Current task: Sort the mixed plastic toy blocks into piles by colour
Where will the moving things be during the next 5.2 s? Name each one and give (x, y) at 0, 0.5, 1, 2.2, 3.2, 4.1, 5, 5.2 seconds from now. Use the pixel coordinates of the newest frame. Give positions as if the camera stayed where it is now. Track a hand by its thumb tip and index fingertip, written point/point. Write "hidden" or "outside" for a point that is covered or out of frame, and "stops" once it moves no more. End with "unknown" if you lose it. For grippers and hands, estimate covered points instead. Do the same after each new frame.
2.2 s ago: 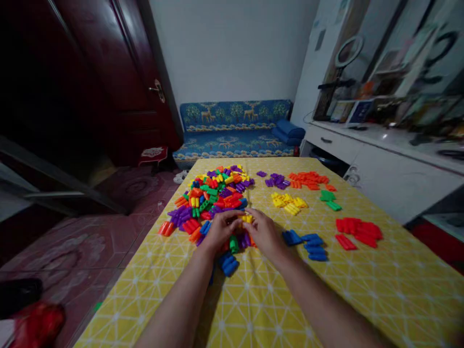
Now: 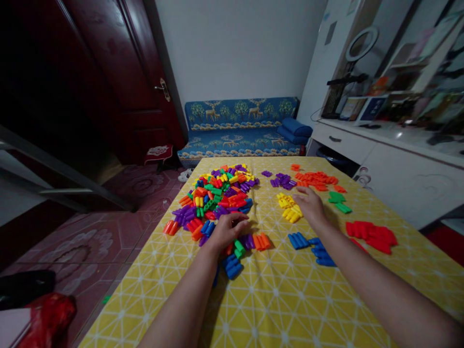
orange block: (262, 242) (260, 242) (263, 225) hidden hidden hidden hidden hidden
purple block: (248, 242) (248, 242) (248, 242) (248, 242) (252, 226) (272, 183) stops
green block: (239, 248) (239, 248) (239, 248) (239, 248) (239, 248) (239, 248) (252, 224) (254, 223)
left hand: (248, 222)/(250, 219) (247, 222)/(249, 219) (251, 228)/(252, 222) (243, 226)/(249, 219) (251, 226)/(251, 225) (245, 219)/(246, 221) (253, 232)/(251, 217) (252, 230)/(251, 222)
right hand: (293, 195)/(295, 189) (253, 256)/(250, 232) (264, 225)/(260, 227) (249, 242)/(245, 222) (254, 232)/(254, 225) (256, 220)/(255, 211) (253, 231)/(252, 215) (251, 230)/(252, 217)

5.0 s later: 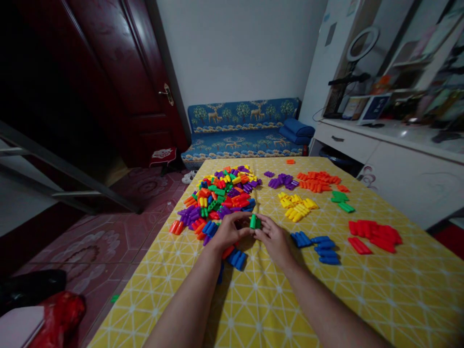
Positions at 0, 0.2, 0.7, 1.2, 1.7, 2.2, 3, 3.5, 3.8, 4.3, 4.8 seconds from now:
green block: (255, 222) (256, 221) (328, 201) (336, 203) (336, 203) (336, 203) (336, 203) hidden hidden hidden hidden
blue block: (238, 259) (238, 259) (238, 259) (238, 259) (253, 226) (266, 230) (266, 230) (266, 230) (266, 230) (263, 231) (298, 232)
red block: hidden hidden hidden hidden (236, 229) (241, 232) (249, 237) (348, 229) (353, 229) (361, 231) (361, 231)
left hand: (256, 231)/(254, 216) (255, 229)/(254, 221) (256, 231)/(254, 225) (243, 213)/(247, 211) (234, 208)/(238, 205) (234, 211)/(239, 206) (245, 224)/(252, 221) (244, 220)/(248, 220) (244, 221)/(247, 220) (244, 215)/(246, 215) (245, 215)/(247, 215)
right hand: (256, 230)/(255, 215) (254, 229)/(255, 216) (322, 201)/(324, 198) (264, 232)/(260, 223) (254, 228)/(249, 226) (243, 238)/(237, 233) (249, 238)/(246, 235) (345, 225)/(346, 223) (351, 227)/(345, 223) (265, 238)/(256, 223) (295, 233)/(290, 226)

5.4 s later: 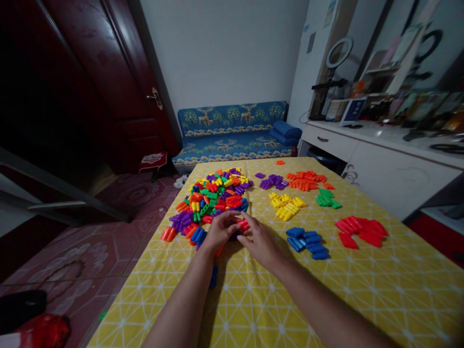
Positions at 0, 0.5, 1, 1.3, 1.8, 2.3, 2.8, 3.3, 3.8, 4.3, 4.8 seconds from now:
red block: (243, 225) (316, 209) (335, 223) (335, 223) (335, 223) (335, 223) (335, 223) (335, 223) (335, 223) hidden hidden
blue block: hidden hidden hidden hidden hidden (264, 226) (256, 226) (296, 229) (298, 229) (301, 229) hidden
red block: hidden hidden hidden hidden hidden (257, 232) (244, 218) (245, 219) (270, 229) (328, 220) (333, 224)
left hand: (243, 225)/(241, 216) (238, 220)/(237, 221) (232, 217)/(237, 210) (231, 214)/(236, 206) (235, 203)/(242, 200) (253, 224)/(253, 236) (238, 218)/(242, 223) (240, 218)/(244, 221) (260, 231)/(263, 231) (252, 229)/(256, 227) (249, 220)/(250, 211)
right hand: (243, 233)/(239, 214) (311, 207)/(310, 204) (280, 222)/(273, 216) (249, 238)/(242, 235) (250, 237)/(244, 237) (261, 223)/(259, 220) (259, 228)/(251, 222) (298, 219)/(296, 223) (267, 231)/(261, 223) (326, 219)/(326, 217) (283, 217)/(278, 215)

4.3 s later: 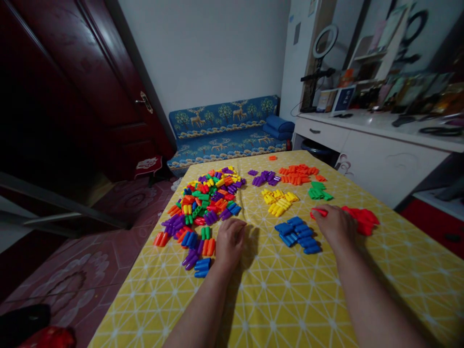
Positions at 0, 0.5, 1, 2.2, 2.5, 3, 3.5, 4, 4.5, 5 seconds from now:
blue block: (233, 208) (235, 208) (257, 227) (281, 227) hidden hidden hidden hidden hidden hidden
purple block: (224, 235) (224, 235) (224, 235) (224, 235) (224, 235) (224, 235) (224, 235) (233, 241) hidden hidden
purple block: hidden hidden hidden hidden hidden (230, 229) (230, 229) (240, 222) stops
blue block: (202, 265) (202, 265) (202, 265) (202, 265) (202, 265) (202, 265) (202, 265) (220, 247) (218, 250) (216, 253)
orange block: (161, 240) (161, 240) (161, 240) (161, 240) (161, 240) (161, 240) (180, 248) (217, 263) (209, 284) (209, 284)
left hand: (243, 228)/(247, 225) (242, 219)/(243, 209) (260, 225)/(253, 213) (232, 225)/(232, 217) (232, 223)/(229, 213) (219, 213)/(219, 211) (193, 218)/(180, 216) (213, 209)/(222, 204) (207, 209)/(217, 204) (212, 209)/(223, 208)
right hand: (317, 211)/(318, 210) (273, 214)/(268, 212) (257, 233)/(248, 220) (282, 217)/(283, 219) (278, 217)/(278, 214) (260, 228)/(256, 228) (260, 226)/(257, 228) (249, 238)/(243, 228) (225, 255)/(214, 251) (227, 256)/(216, 247)

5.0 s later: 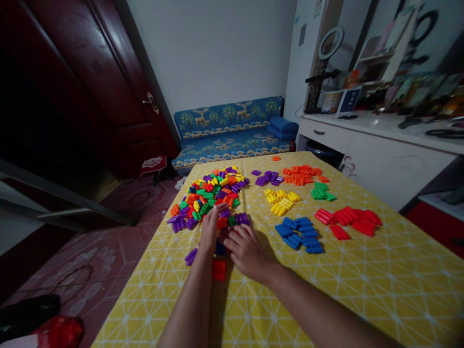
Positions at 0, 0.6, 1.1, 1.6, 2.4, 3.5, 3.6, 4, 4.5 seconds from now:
purple block: hidden hidden hidden hidden hidden (256, 232) (256, 231) (261, 231) (265, 236)
purple block: (243, 219) (243, 219) (243, 219) (243, 219) (243, 219) (250, 226) (250, 226) (252, 226) (261, 181)
blue block: (220, 248) (221, 254) (268, 228) (279, 229) (283, 219) stops
left hand: (217, 206)/(227, 205) (215, 205)/(226, 205) (214, 206)/(225, 205) (216, 206)/(227, 206) (222, 207)/(226, 206) (245, 224)/(247, 216) (246, 225)/(248, 214) (250, 230)/(250, 225) (245, 225)/(248, 221)
right hand: (231, 252)/(220, 243) (227, 262)/(221, 258) (270, 218)/(259, 214) (279, 211)/(277, 215) (280, 217)/(276, 212) (253, 236)/(246, 216) (254, 235)/(247, 221) (258, 231)/(253, 228) (261, 181)/(264, 180)

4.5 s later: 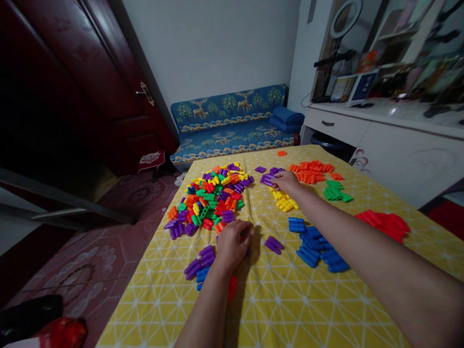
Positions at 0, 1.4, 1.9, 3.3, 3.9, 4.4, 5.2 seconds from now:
purple block: (274, 245) (264, 180) hidden hidden hidden hidden hidden
red block: (247, 243) (247, 243) (247, 243) (241, 230) (241, 231) (263, 222) (343, 217)
purple block: hidden hidden (239, 258) (239, 258) (246, 249) (250, 253) (249, 253)
left hand: (252, 232)/(254, 227) (250, 232)/(254, 228) (210, 211)/(217, 206) (240, 238)/(241, 223) (240, 240)/(242, 222) (232, 240)/(244, 228) (232, 240)/(244, 228)
right hand: (268, 180)/(271, 179) (266, 186)/(266, 174) outside/(204, 315) (253, 234)/(239, 225) (248, 236)/(237, 226) (269, 216)/(264, 216) (340, 225)/(332, 217)

